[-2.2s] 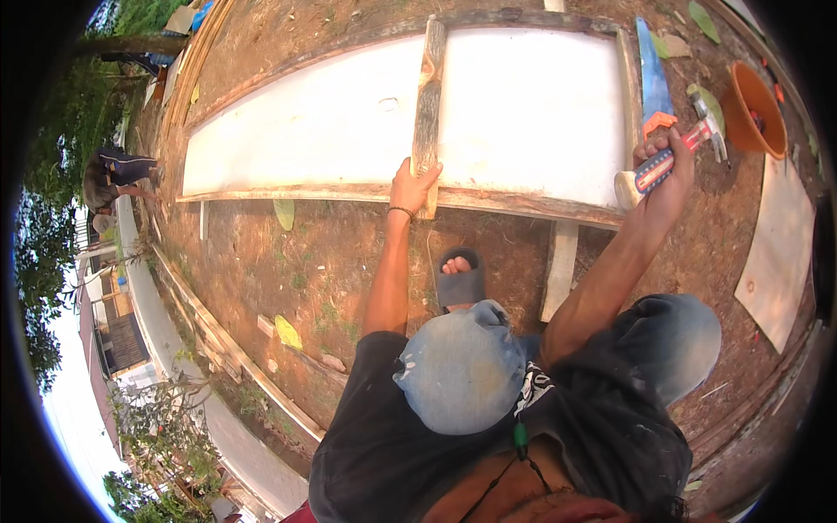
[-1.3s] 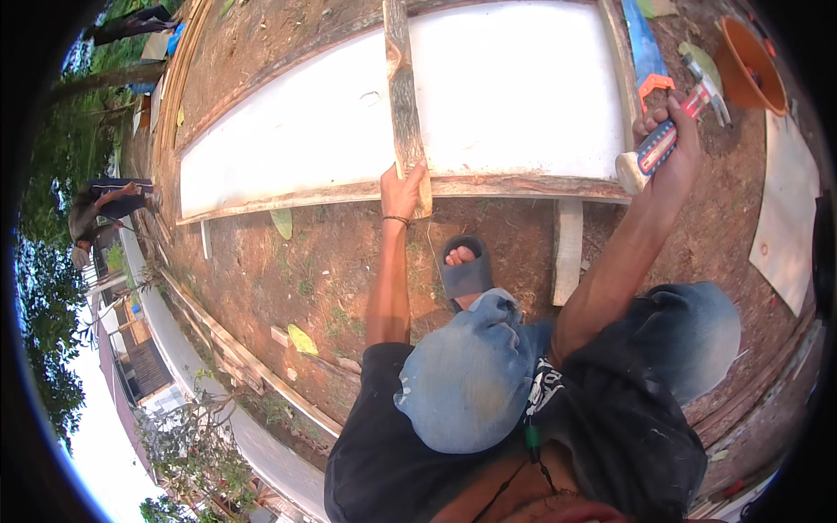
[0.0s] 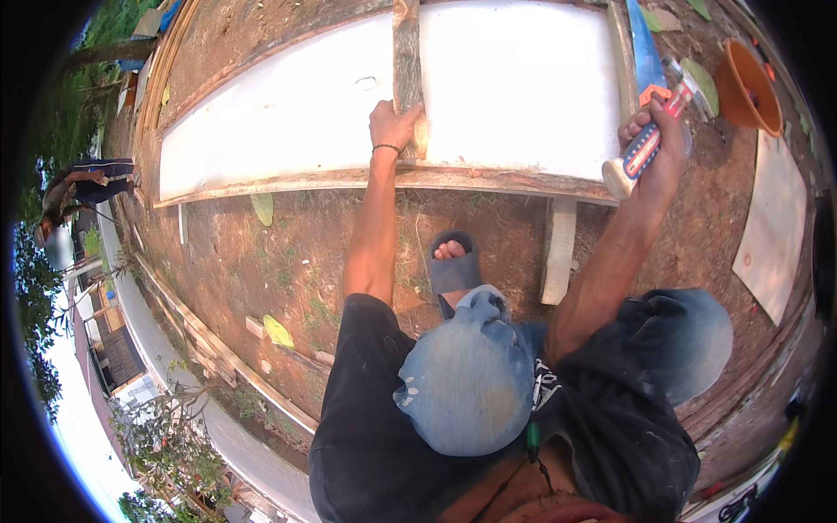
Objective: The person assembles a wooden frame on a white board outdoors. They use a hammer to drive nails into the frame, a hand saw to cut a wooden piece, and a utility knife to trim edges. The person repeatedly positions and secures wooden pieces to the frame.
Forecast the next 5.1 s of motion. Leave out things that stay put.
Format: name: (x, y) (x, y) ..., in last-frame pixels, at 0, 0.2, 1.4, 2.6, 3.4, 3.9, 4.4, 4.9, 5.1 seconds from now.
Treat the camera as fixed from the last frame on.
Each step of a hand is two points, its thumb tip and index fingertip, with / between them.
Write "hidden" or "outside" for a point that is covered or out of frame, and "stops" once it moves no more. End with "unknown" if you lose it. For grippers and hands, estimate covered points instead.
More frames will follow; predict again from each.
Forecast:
short wooden batten with bark: (407, 55) (408, 61) (421, 44) (431, 54) (389, 80) (399, 80) (405, 72) (415, 68) (416, 65)
claw hammer with stars-and-stripes handle: (657, 128) (659, 135) (651, 132) hidden (708, 204) stops
small metal nail: hidden hidden hidden hidden hidden hidden (479, 3) (429, 14) (427, 17)
left hand: (418, 105)/(397, 116) (418, 99)/(398, 112) (426, 121)/(411, 119) (439, 130)/(420, 124) (408, 36)/(379, 40) (411, 40)/(391, 43) (414, 42)/(402, 50) (425, 41)/(414, 47) (427, 38)/(416, 46)

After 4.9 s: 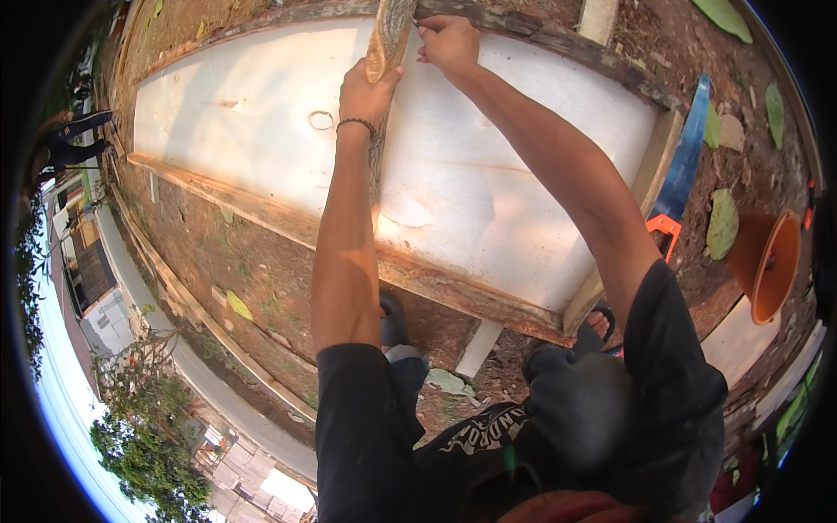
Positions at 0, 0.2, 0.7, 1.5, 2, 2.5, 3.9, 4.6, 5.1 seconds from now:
short wooden batten with bark: (379, 105) (381, 102) (379, 100) (377, 98) (379, 95) (377, 97) (391, 116) (560, 221) (581, 204)
small metal nail: (417, 24) (416, 25) (414, 26) (412, 27) (411, 27) (411, 26) (702, 206) hidden hidden
left hand: (399, 70)/(386, 69) (402, 67)/(389, 68) (398, 69)/(381, 68) (398, 69)/(381, 68) (399, 69)/(379, 71) (394, 70)/(377, 67) (390, 75)/(395, 57) (587, 226)/(594, 193) (589, 212)/(590, 193)
right hand: (421, 27)/(419, 25) (422, 28)/(421, 24) (416, 27)/(418, 20) (415, 30)/(412, 21) (413, 29)/(410, 20) (413, 27)/(409, 19) (698, 217)/(701, 204) (579, 351)/(600, 355) (573, 342)/(589, 344)

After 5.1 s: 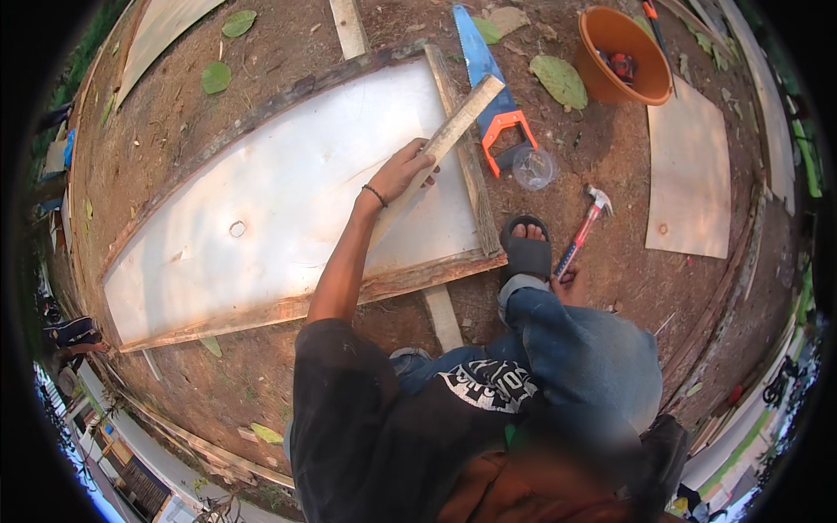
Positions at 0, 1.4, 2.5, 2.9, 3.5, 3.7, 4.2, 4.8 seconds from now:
short wooden batten with bark: (429, 160) (415, 156) (404, 155) (407, 152) (399, 146) (405, 148) (418, 168) (431, 165)
hand saw with orange handle and wide blue blade: (490, 89) (527, 107) (559, 117) (542, 100) (553, 129) (584, 142) (557, 167) (553, 192)
left hand: (432, 158)/(435, 150) (479, 122)/(443, 143) (466, 111)/(447, 143) (459, 119)/(432, 136) (439, 106)/(418, 114) (452, 105)/(437, 124) (488, 115)/(437, 97) (498, 114)/(445, 99)
right hand: (549, 279)/(565, 270) (555, 153)/(567, 145) (578, 193)/(583, 185) (553, 181)/(556, 172) (554, 191)/(559, 180) (577, 216)/(578, 208) (578, 249)/(588, 245) (584, 270)/(595, 264)

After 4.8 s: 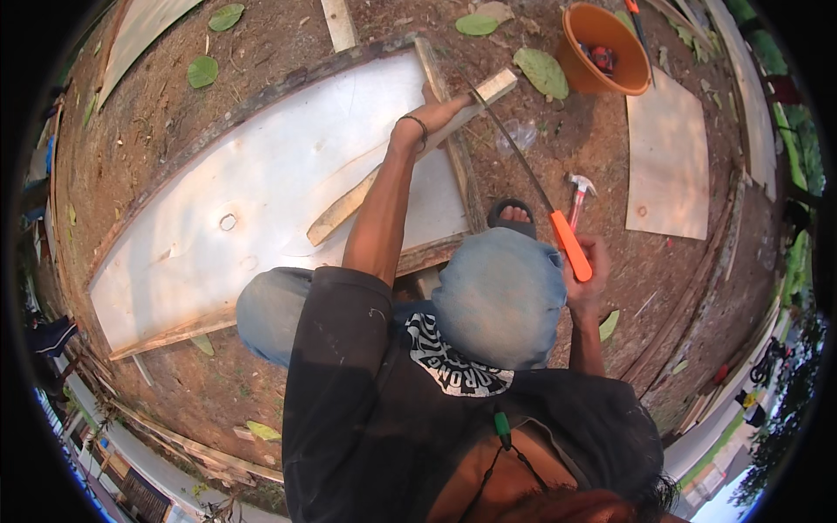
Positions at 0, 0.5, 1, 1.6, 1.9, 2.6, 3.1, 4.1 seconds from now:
short wooden batten with bark: (411, 154) (404, 144) (415, 140) (420, 142) (425, 138) (433, 136) (423, 139) (421, 139)
hand saw with orange handle and wide blue blade: (531, 175) (526, 183) (524, 184) (539, 199) (532, 181) (540, 182) stops
left hand: (476, 103)/(424, 90) (456, 103)/(408, 88) (459, 111)/(411, 94) (462, 108)/(412, 94) (464, 109)/(416, 93) (469, 105)/(421, 92) stops
right hand: (562, 249)/(573, 243) (564, 254)/(576, 242) (561, 259)/(575, 243) (573, 266)/(586, 253) (566, 256)/(579, 244) (569, 246)/(581, 237) (581, 253)/(591, 245) (583, 256)/(588, 250)

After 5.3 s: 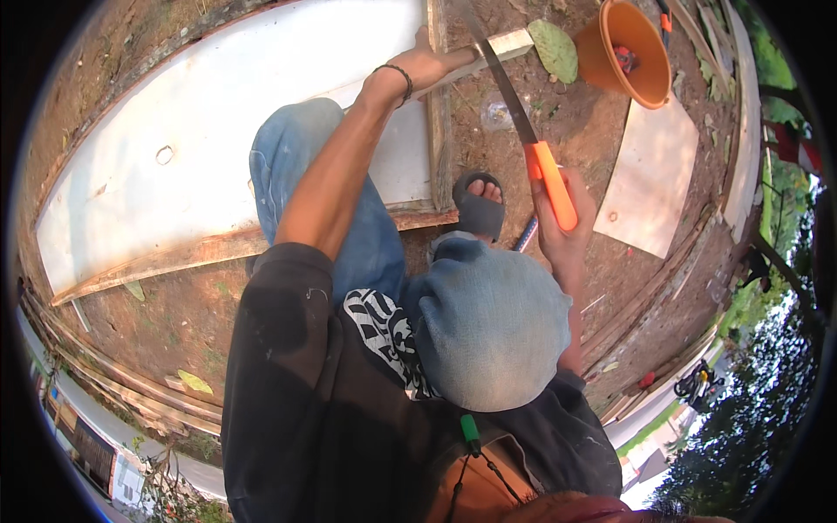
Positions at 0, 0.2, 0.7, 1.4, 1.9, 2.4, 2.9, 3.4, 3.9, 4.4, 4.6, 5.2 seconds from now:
short wooden batten with bark: (405, 86) (397, 85) (395, 82) (393, 81) (391, 80) (387, 79) (384, 81) (382, 76) (367, 79) (373, 129) (281, 181) (304, 254)
hand saw with orange handle and wide blue blade: (518, 115) (536, 149) (530, 144) (534, 162) (525, 144) (510, 136) (502, 127) (506, 128) (562, 157) (590, 63) (548, 9) (310, 38)
left hand: (472, 55)/(417, 40) (468, 61)/(410, 31) (446, 88)/(408, 48) (410, 88)/(400, 87) (407, 86)/(399, 82) (400, 85)/(393, 80) (398, 82)/(391, 76) (402, 80)/(390, 75) (398, 84)/(379, 60) (380, 133)/(359, 101) (296, 178)/(262, 155) (308, 240)/(278, 219)
right hand: (542, 199)/(548, 198) (562, 245)/(567, 244) (553, 237)/(560, 232) (553, 248)/(560, 248) (546, 224)/(554, 224) (531, 214)/(538, 214) (519, 194)/(530, 193) (527, 200)/(538, 203) (583, 255)/(584, 251) (609, 156)/(605, 161) (586, 98)/(587, 114) (440, 82)/(461, 95)

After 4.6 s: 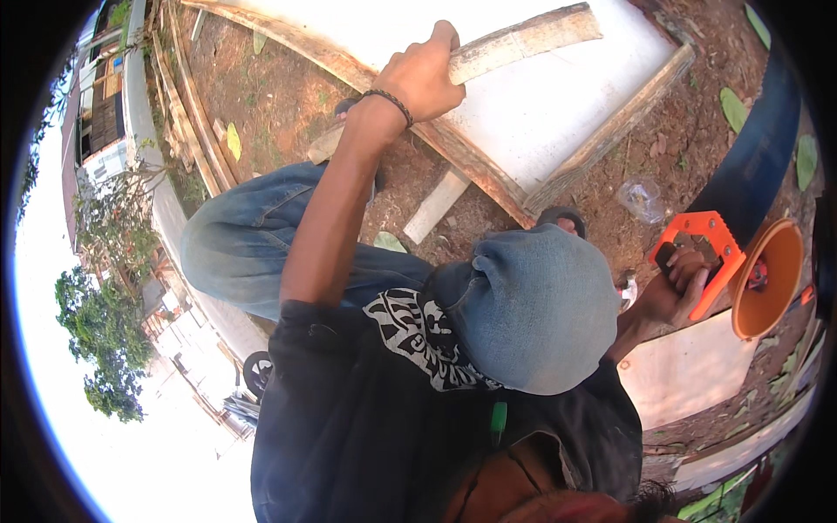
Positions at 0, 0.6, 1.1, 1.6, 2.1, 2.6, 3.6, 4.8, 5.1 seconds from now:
short wooden batten with bark: (442, 73) (404, 139) (418, 135) (413, 130) (400, 125) (406, 126) (411, 131) stops
hand saw with orange handle and wide blue blade: (748, 177) outside (515, 26) (355, 106) (359, 156) (385, 154) (444, 171) (441, 146) (454, 167)
left hand: (455, 82)/(447, 42) (418, 134)/(414, 98) (438, 119)/(434, 91) (431, 113)/(423, 98) (416, 115)/(409, 91) (430, 113)/(418, 85) (435, 93)/(429, 80) (435, 105)/(429, 97) (437, 103)/(429, 95)
right hand: (704, 268)/(693, 279) (620, 125)/(625, 151) (552, 227)/(612, 199) (375, 243)/(395, 220) (393, 230)/(403, 226) (421, 241)/(430, 239) (468, 271)/(483, 291) (442, 200)/(450, 202) (458, 256)/(458, 256)

